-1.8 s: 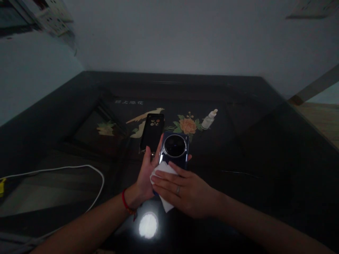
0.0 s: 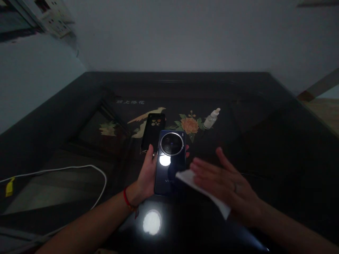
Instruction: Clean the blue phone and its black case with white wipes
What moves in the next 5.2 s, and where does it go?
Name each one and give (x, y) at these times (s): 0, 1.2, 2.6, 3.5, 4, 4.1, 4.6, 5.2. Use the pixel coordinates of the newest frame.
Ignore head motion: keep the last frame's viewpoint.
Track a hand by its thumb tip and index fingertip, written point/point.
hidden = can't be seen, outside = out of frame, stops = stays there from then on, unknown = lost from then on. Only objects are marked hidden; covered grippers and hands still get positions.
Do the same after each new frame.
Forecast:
blue phone: (170, 163) (175, 179) hidden (172, 172) (177, 182) (177, 182) (172, 170) (174, 177)
white wipe: (204, 190) (179, 157) (178, 160) (182, 166) (185, 154) (186, 152) (186, 162) (175, 169)
left hand: (154, 145)/(180, 145) (162, 152)/(183, 151) unknown
right hand: (207, 191)/(188, 182) (182, 169)/(167, 158) (184, 170)/(170, 159) (190, 174)/(174, 166) (190, 167)/(175, 153) (189, 168)/(176, 154) (198, 165)/(181, 152) (179, 178)/(167, 169)

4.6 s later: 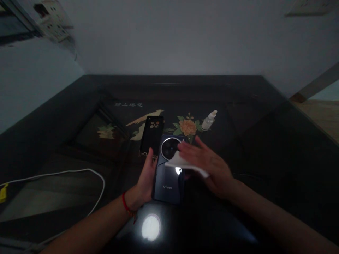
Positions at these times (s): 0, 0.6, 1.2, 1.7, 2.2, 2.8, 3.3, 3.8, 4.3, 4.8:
blue phone: (170, 171) (172, 179) (178, 177) (176, 180) (163, 165) (167, 166) (170, 144) (186, 139) (188, 137) (195, 133)
black phone case: (151, 135) (151, 135) (151, 135) (151, 135) (151, 135) (151, 135) (151, 135) (153, 136) (155, 136) (174, 136)
white wipe: (184, 163) (173, 170) (193, 148) (188, 152) (182, 179) (213, 149) (227, 156) stops
left hand: (156, 148)/(180, 148) (159, 152)/(179, 151) (165, 155)/(185, 155) (162, 153)/(185, 153) (153, 146)/(177, 147) (155, 148)/(175, 145) (164, 133)/(157, 118) (161, 126)/(159, 114) (153, 130)/(155, 124) (175, 135)/(166, 118)
right hand: (196, 166)/(179, 154) (177, 180)/(165, 170) (198, 151)/(186, 141) (195, 158)/(180, 152) (192, 192)/(171, 186) (211, 160)/(201, 148) (174, 160)/(173, 154) (194, 133)/(189, 139) (198, 135)/(194, 138) (204, 132)/(202, 137)

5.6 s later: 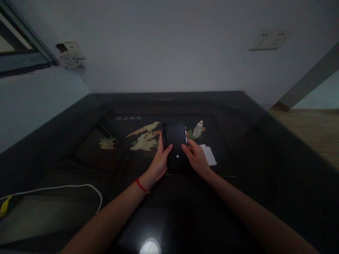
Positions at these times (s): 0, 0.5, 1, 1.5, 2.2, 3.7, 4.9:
blue phone: (176, 145) (175, 147) (165, 139) (166, 140) (179, 151) (172, 148) (177, 146)
black phone case: (168, 148) (174, 149) (164, 141) (166, 142) (178, 152) (172, 149) (177, 148)
left hand: (174, 145)/(161, 132) (176, 147)/(163, 132) (166, 139)/(155, 128) (166, 140)/(156, 129) (180, 150)/(171, 134) (167, 140)/(166, 133) (174, 141)/(171, 137)
right hand: (181, 145)/(180, 146) (181, 147)/(183, 150) (175, 157)/(172, 157) (175, 155)/(175, 159) (189, 134)/(183, 135) (187, 139)/(185, 133) (179, 141)/(180, 139)

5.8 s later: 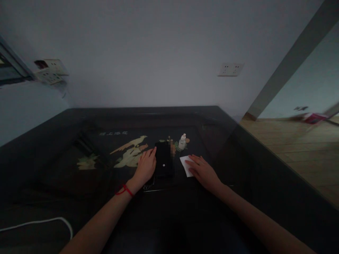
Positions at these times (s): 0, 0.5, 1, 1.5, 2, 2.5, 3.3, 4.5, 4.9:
white wipe: (189, 166) (178, 161) stops
left hand: (154, 157)/(156, 148) (153, 158)/(155, 148) (153, 158)/(157, 148) (154, 159)/(157, 149) (115, 148)/(116, 154) (109, 153)/(105, 161) (131, 154)/(137, 156) (153, 162)/(155, 153) (154, 162)/(155, 153)
right hand: (192, 169)/(185, 163) (180, 160)/(178, 157) (179, 148)/(180, 144) (183, 160)/(185, 149) (213, 148)/(221, 156) (219, 148)/(230, 157) (196, 154)/(195, 152) (175, 160)/(171, 155) (175, 161)/(171, 155)

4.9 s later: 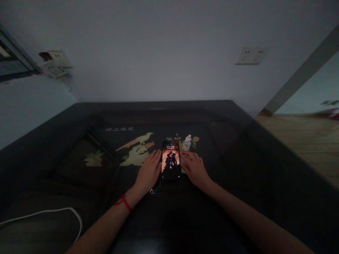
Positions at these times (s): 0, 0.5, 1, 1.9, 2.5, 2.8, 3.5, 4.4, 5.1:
blue phone: (171, 159) (171, 159) (171, 159) (168, 159) (162, 165) (169, 179) (166, 181) (165, 182) (167, 186)
black phone case: (171, 161) (171, 161) (171, 161) (168, 160) (162, 167) (169, 181) (166, 182) (165, 183) (167, 186)
left hand: (161, 162)/(162, 152) (162, 163)/(163, 153) (162, 163)/(163, 153) (165, 163)/(163, 152) (147, 160)/(151, 150) (159, 173)/(158, 161) (152, 172)/(147, 167) (147, 171)/(146, 166) (153, 174)/(151, 167)
right hand: (183, 162)/(178, 155) (185, 162)/(178, 155) (184, 163)/(178, 155) (179, 165)/(175, 157) (194, 156)/(185, 145) (195, 182)/(187, 166) (192, 200)/(186, 179) (190, 202)/(185, 178) (198, 192)/(186, 179)

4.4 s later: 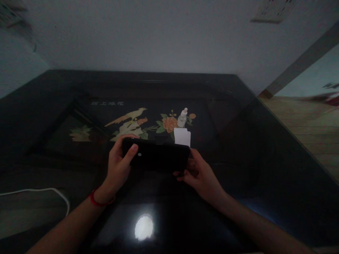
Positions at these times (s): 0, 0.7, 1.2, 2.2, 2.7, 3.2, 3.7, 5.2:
blue phone: (156, 156) (158, 160) (157, 161) (152, 161) (157, 152) (165, 164) (165, 149) (152, 139)
black phone case: (156, 157) (158, 160) (157, 161) (152, 159) (157, 152) (164, 164) (162, 149) (128, 133)
left hand: (136, 145)/(135, 140) (143, 148)/(141, 141) (142, 149)/(140, 143) (136, 146)/(133, 140) (141, 144)/(137, 139) (137, 149)/(163, 144) (154, 155)/(158, 137) (127, 144)/(115, 125)
right hand: (181, 174)/(178, 152) (191, 165)/(178, 154) (190, 167)/(177, 158) (185, 171)/(174, 161) (195, 155)/(189, 138) (190, 148)/(188, 131) (175, 135)/(183, 122) (139, 132)/(169, 100)

